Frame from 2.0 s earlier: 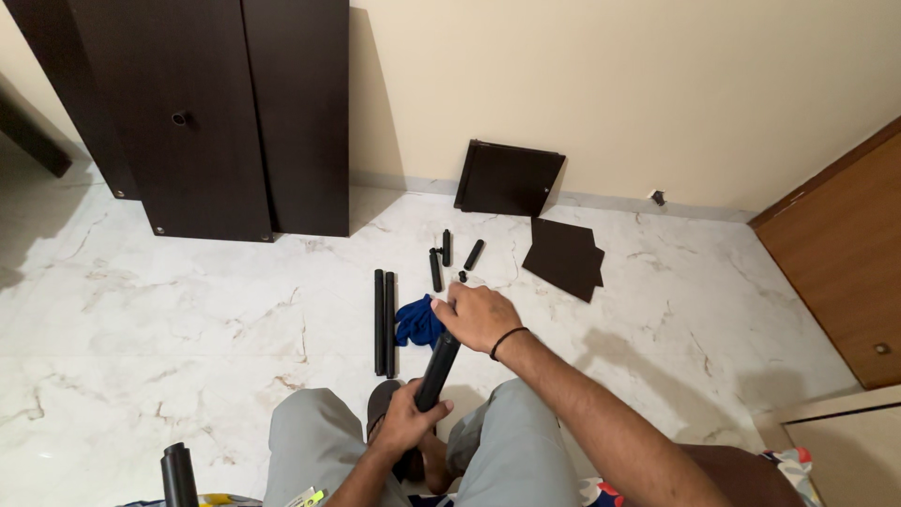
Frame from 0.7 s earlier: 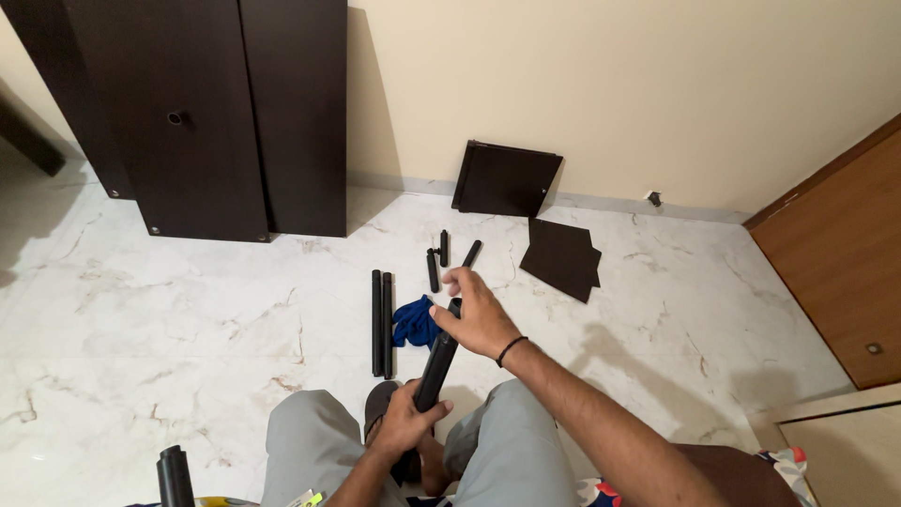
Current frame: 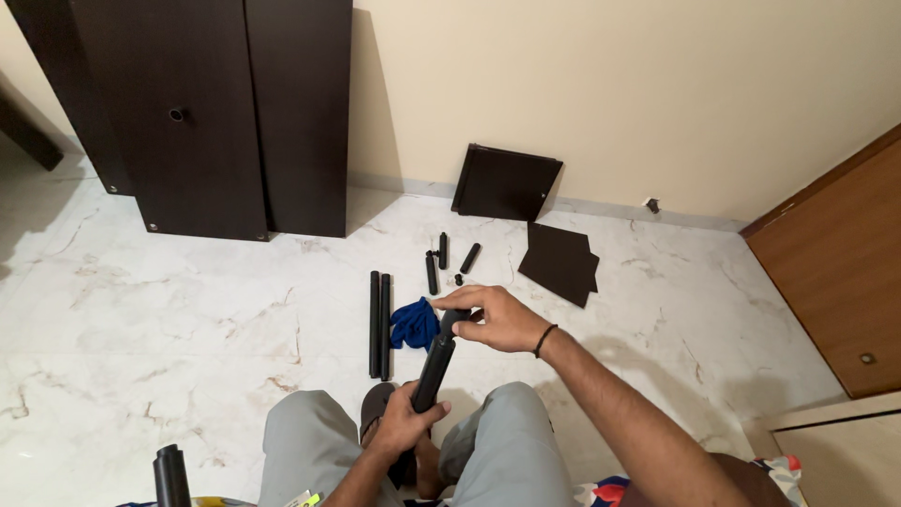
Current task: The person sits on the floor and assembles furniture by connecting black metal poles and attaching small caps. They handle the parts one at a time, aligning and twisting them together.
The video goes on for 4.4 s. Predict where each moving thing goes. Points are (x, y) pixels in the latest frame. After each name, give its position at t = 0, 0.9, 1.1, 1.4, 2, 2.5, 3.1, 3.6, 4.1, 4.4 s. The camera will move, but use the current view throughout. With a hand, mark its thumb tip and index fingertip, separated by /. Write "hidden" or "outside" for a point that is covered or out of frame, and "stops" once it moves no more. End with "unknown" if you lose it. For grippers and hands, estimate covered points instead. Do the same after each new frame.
short black cylindrical cap: (456, 318) (460, 315) (456, 317) (467, 311) (472, 321) (468, 319) (465, 318) (463, 318) (459, 315) (511, 306)
right hand: (453, 329)/(435, 307) (448, 322)/(449, 305) (457, 320)/(451, 302) (472, 312)/(468, 294) (483, 310)/(463, 301) (480, 310)/(468, 298) (465, 324)/(462, 303) (456, 328)/(459, 304) (450, 319)/(454, 300) (492, 300)/(497, 293)

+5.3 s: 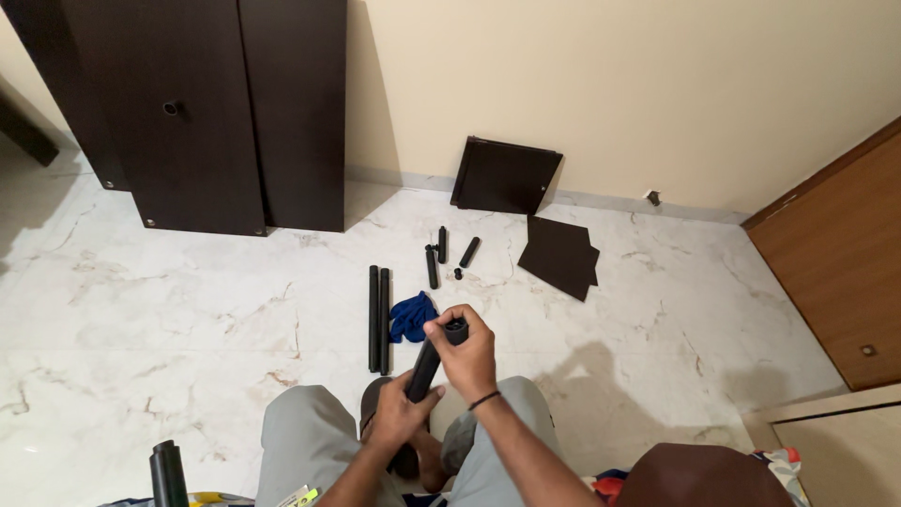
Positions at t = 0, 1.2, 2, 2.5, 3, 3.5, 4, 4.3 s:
long black pole: (418, 384) (394, 383) (401, 381) (408, 382) (412, 385) (415, 387) (418, 381) (422, 384)
short black cylindrical cap: (453, 331) (430, 354) (454, 328) (434, 317) (438, 315) (435, 314) (437, 312) (438, 322)
left hand: (443, 390)/(428, 389) (422, 378)/(416, 371) (428, 379)/(423, 370) (431, 385)/(423, 382) (435, 389)/(424, 388) (442, 395)/(428, 395) (440, 378)/(434, 368) (407, 353)/(423, 335)
right hand: (424, 324)/(438, 323) (428, 357)/(434, 342) (457, 318)/(456, 310) (431, 320)/(430, 293) (412, 329)/(431, 304) (421, 325)/(415, 306) (426, 330)/(417, 324) (425, 339)/(418, 330)

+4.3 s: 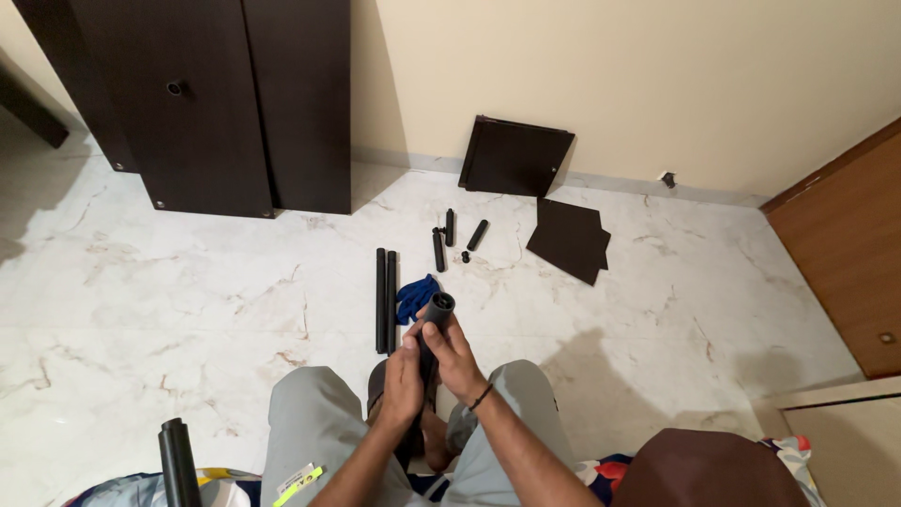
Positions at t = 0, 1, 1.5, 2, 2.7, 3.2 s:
long black pole: (425, 369) (440, 343) (442, 353) (427, 363) stops
short black cylindrical cap: (441, 307) (436, 304) (438, 310) (420, 302) (414, 297) (408, 307)
left hand: (410, 338)/(427, 320) (454, 311)/(451, 297) (458, 320)/(436, 312) (442, 310)/(425, 305) (426, 294)/(419, 288) (426, 306)/(408, 303)
right hand: (427, 325)/(421, 315) (423, 341)/(445, 290) (415, 352)/(441, 336) (409, 363)/(420, 347) (412, 359)/(434, 315) (407, 363)/(426, 319)

